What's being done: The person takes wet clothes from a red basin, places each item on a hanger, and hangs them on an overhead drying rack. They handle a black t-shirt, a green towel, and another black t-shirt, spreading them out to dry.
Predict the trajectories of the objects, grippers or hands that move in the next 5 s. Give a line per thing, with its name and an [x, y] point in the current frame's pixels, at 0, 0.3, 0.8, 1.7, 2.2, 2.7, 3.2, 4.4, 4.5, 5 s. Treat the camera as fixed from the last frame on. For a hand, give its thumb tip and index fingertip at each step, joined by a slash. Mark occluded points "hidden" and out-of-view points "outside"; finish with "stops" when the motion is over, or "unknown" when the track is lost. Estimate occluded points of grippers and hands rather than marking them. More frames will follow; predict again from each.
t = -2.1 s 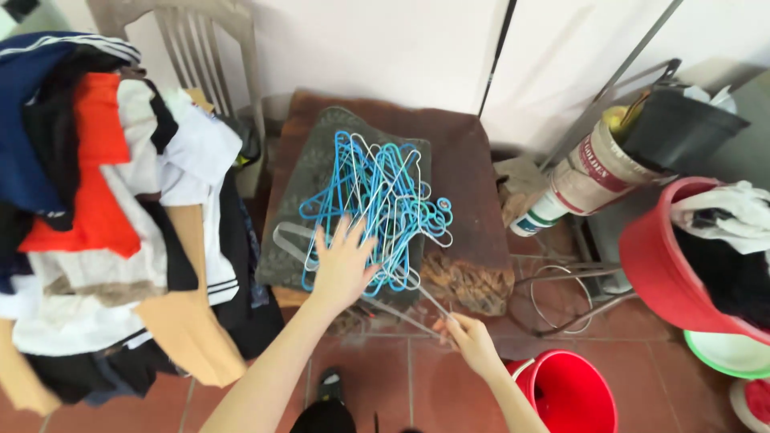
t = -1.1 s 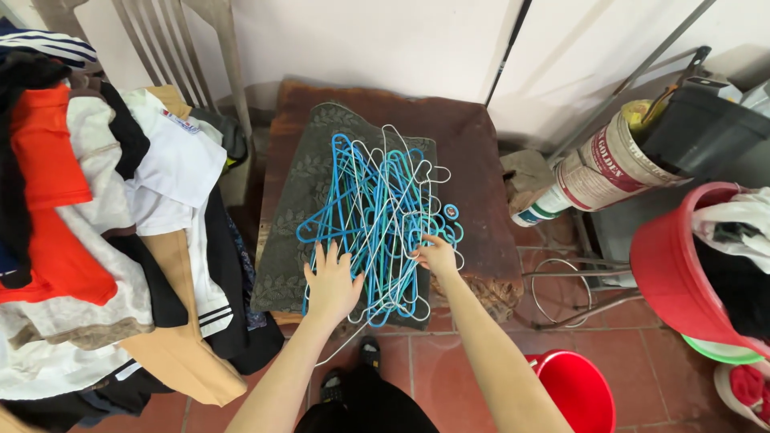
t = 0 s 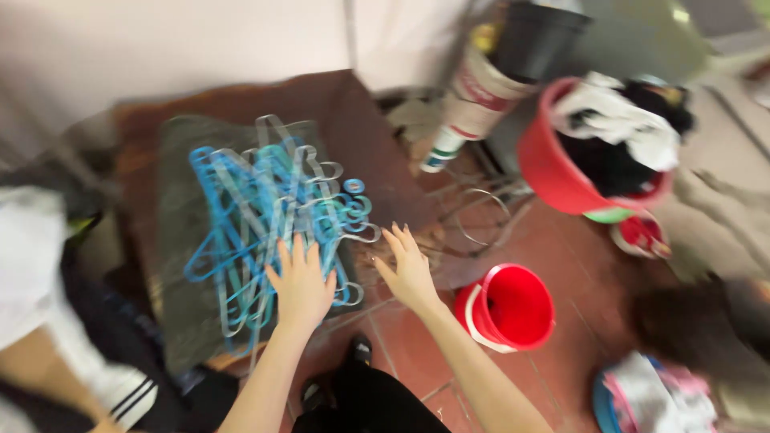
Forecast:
black t-shirt with graphic print: [659, 106] [659, 106] [659, 106] [659, 106] [655, 120] [669, 105] [769, 115] [729, 216] [724, 227] [686, 286]
left hand: [331, 276]/[315, 248] [395, 266]/[385, 233] [524, 238]/[516, 214] [612, 142]/[606, 120] [635, 106]/[632, 89] [611, 115]/[613, 115] [608, 117]/[610, 116] [727, 180]/[725, 182] [721, 194]/[707, 198] [724, 235]/[697, 244]
right hand: [375, 263]/[383, 233] [459, 267]/[473, 242] [588, 257]/[601, 242] [640, 128]/[682, 104] [626, 143]/[643, 131] [670, 131]/[684, 119] outside [754, 241]/outside [747, 246]/[769, 237] [670, 310]/[692, 288]

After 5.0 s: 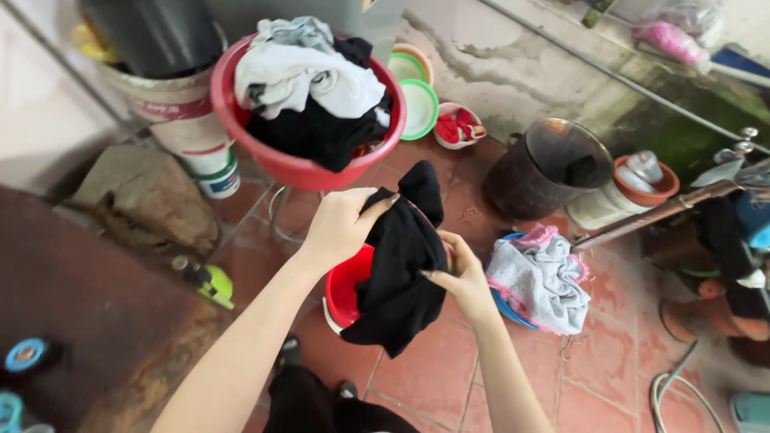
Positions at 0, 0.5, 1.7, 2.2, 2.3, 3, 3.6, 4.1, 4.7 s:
black t-shirt with graphic print: [399, 267] [334, 343] [320, 411] outside outside outside [337, 430] outside outside
left hand: [392, 197]/[379, 219] [352, 309]/[347, 299] [225, 398]/[239, 388] [308, 403]/[312, 413] [302, 406]/[302, 421] [280, 405]/[278, 374] [241, 382]/[253, 377] outside outside
right hand: [424, 276]/[433, 235] [402, 259]/[403, 264] [447, 276]/[447, 277] outside/[316, 401] outside [374, 387]/[370, 385] [403, 355]/[405, 358] [338, 423]/[340, 408] outside

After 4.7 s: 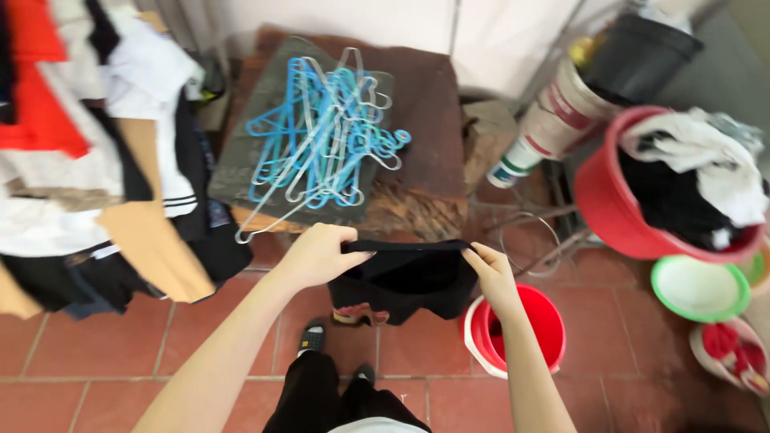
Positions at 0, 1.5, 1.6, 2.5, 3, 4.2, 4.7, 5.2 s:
black t-shirt with graphic print: [403, 279] [272, 212] [273, 213] [274, 211] [269, 214] [366, 268] [382, 286] [399, 281]
white wire hanger: [357, 108] [359, 127] [360, 127] [359, 118] [362, 109] [478, 284] [450, 284] [460, 284]
left hand: [366, 257]/[350, 255] [307, 222]/[292, 229] [309, 223]/[295, 232] [308, 218]/[293, 227] [313, 213]/[304, 217] [386, 213]/[368, 219] [434, 251]/[424, 251] [466, 256]/[445, 258]
right hand: [465, 252]/[459, 261] [352, 161]/[355, 164] [355, 161]/[358, 164] [374, 139]/[363, 149] [403, 160]/[396, 155] [579, 355]/[562, 339] [530, 346]/[514, 331] [535, 350]/[524, 338]

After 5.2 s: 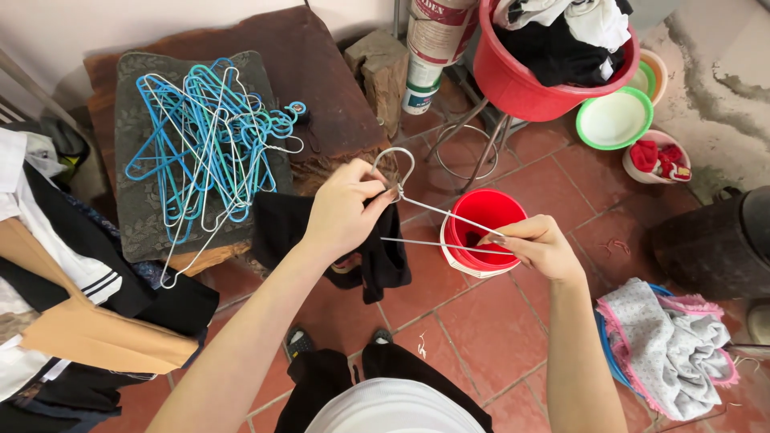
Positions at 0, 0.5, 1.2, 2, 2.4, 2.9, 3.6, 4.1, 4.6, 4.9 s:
black t-shirt with graphic print: [349, 247] [345, 249] [346, 271] [372, 241] [379, 246] [388, 249] [407, 239] [407, 240] [413, 232] [409, 239]
white wire hanger: [403, 220] [405, 216] [395, 213] [342, 203] [352, 206] [385, 215] [412, 207] [407, 204] [387, 190] [386, 192]
left hand: [397, 193]/[381, 204] [399, 199]/[375, 205] [380, 207]/[374, 198] [328, 212]/[326, 204] [334, 215]/[339, 203] [371, 229]/[374, 214] [399, 216]/[397, 210] [396, 211]/[393, 207] [378, 200]/[374, 196] [377, 201]/[376, 195]
right hand: [498, 242]/[485, 237] [508, 229]/[498, 239] [401, 250]/[394, 243] [486, 201]/[485, 205] [490, 191]/[488, 197] [473, 195]/[473, 201] [459, 208]/[458, 202] [491, 215]/[495, 206] [531, 192]/[536, 191] [514, 199]/[516, 197]

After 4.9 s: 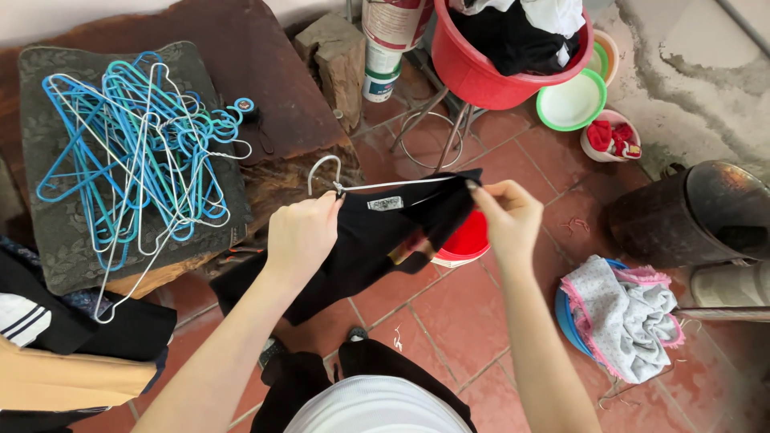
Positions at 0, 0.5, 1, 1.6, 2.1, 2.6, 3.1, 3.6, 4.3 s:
black t-shirt with graphic print: [373, 241] [390, 224] [391, 222] [439, 239] [475, 241] [502, 232] [563, 289] outside outside
white wire hanger: [345, 192] [361, 200] [371, 195] [453, 192] [498, 200] [551, 226] [613, 308] outside hidden
left hand: [337, 203]/[335, 197] [352, 209]/[353, 202] [364, 200]/[365, 196] [373, 194]/[367, 182] [437, 191]/[429, 188] [505, 187]/[488, 183] [587, 239]/[582, 235] outside unknown
right hand: [477, 192]/[479, 190] [382, 227]/[384, 223] [453, 199]/[464, 170] [553, 207]/[559, 216] [592, 230]/[597, 240] [639, 319]/[641, 313] outside outside unknown

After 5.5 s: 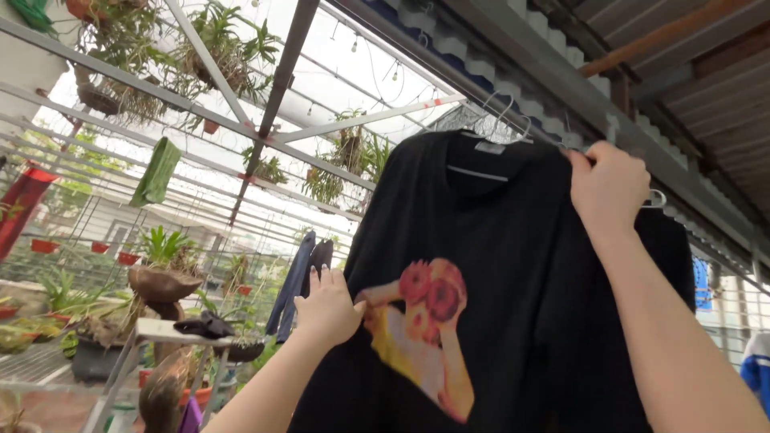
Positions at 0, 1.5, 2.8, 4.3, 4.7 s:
black t-shirt with graphic print: [463, 295] [516, 318] [516, 318] hidden hidden
left hand: [367, 300]/[334, 267] [385, 361]/[359, 314] unknown
right hand: [568, 146]/[585, 178] [501, 315]/[520, 265] unknown

